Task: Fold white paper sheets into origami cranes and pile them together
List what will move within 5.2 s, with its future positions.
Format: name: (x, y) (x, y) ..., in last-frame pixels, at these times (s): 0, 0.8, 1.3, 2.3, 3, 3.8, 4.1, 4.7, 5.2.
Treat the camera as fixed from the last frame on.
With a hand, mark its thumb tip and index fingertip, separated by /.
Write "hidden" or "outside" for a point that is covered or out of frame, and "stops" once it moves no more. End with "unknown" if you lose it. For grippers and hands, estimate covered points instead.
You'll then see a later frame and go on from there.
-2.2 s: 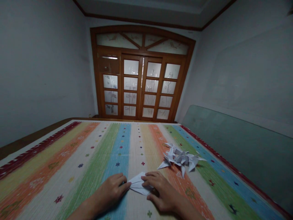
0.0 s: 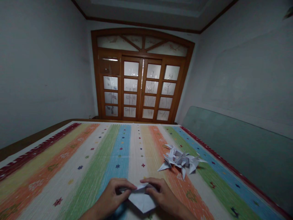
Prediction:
partly folded white paper crane: (142, 199) (142, 201) (143, 201) (145, 203) (144, 193) (142, 192) (141, 194) (142, 200) (142, 201)
left hand: (130, 188)/(134, 188) (131, 189)/(132, 192) (132, 186)/(135, 184) (133, 206)/(136, 201) (133, 189)/(135, 188) (131, 192)/(135, 192) (132, 197)/(136, 196) (133, 193)/(135, 192) (133, 195)/(135, 193)
right hand: (145, 189)/(141, 188) (147, 196)/(140, 197) (145, 196)/(140, 184) (145, 197)/(144, 194) (144, 210)/(142, 193) (146, 200)/(142, 187) (147, 200)/(143, 200) (147, 205)/(146, 195) (146, 205)/(146, 194)

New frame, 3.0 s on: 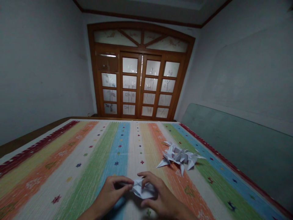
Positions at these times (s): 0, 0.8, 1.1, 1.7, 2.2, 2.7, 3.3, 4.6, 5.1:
partly folded white paper crane: (143, 189) (141, 188) (140, 190) (141, 196) (141, 196) (139, 200) (138, 196) (137, 195) (136, 192)
left hand: (132, 186)/(134, 185) (130, 188)/(134, 189) (131, 193)/(135, 192) (132, 189)/(134, 188) (132, 191)/(134, 189) (133, 209)/(140, 199) (130, 200)/(135, 194) (136, 203)/(134, 195) (136, 199)/(131, 193)
right hand: (142, 206)/(140, 189) (145, 196)/(141, 183) (145, 195)/(142, 195) (146, 200)/(145, 191) (145, 200)/(145, 189) (145, 204)/(143, 195) (145, 206)/(141, 190) (145, 199)/(139, 196) (145, 198)/(138, 196)

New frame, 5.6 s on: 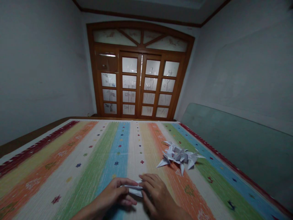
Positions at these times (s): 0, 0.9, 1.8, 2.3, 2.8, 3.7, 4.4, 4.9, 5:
partly folded white paper crane: (137, 190) (138, 183) (138, 182) (138, 182) (138, 180) (137, 181) (139, 182) (139, 186) (139, 189)
left hand: (132, 191)/(136, 185) (131, 178)/(127, 180) (130, 177)/(127, 180) (132, 180)/(122, 183) (131, 178)/(124, 179) (133, 181)/(128, 182) (128, 180)/(129, 184) (127, 186)/(132, 189) (131, 191)/(136, 190)
right hand: (145, 193)/(138, 187) (147, 189)/(139, 182) (150, 188)/(141, 180) (150, 188)/(140, 180) (149, 188)/(140, 179) (148, 186)/(140, 180) (150, 187)/(143, 183) (148, 187)/(142, 184) (146, 192)/(141, 188)

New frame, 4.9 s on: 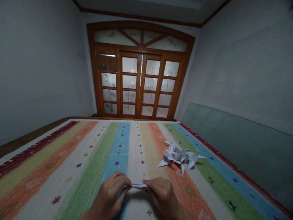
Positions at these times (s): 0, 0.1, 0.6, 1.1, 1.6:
partly folded white paper crane: (139, 186) (139, 189) (142, 180) (143, 181) (145, 184)
left hand: (127, 186)/(132, 188) (131, 191)/(137, 190) (135, 185)/(133, 189) (137, 187)/(135, 181) (143, 194)/(134, 196)
right hand: (149, 187)/(143, 184) (147, 192)/(141, 188) (152, 179)/(155, 166) (142, 185)/(149, 170) (139, 187)/(144, 180)

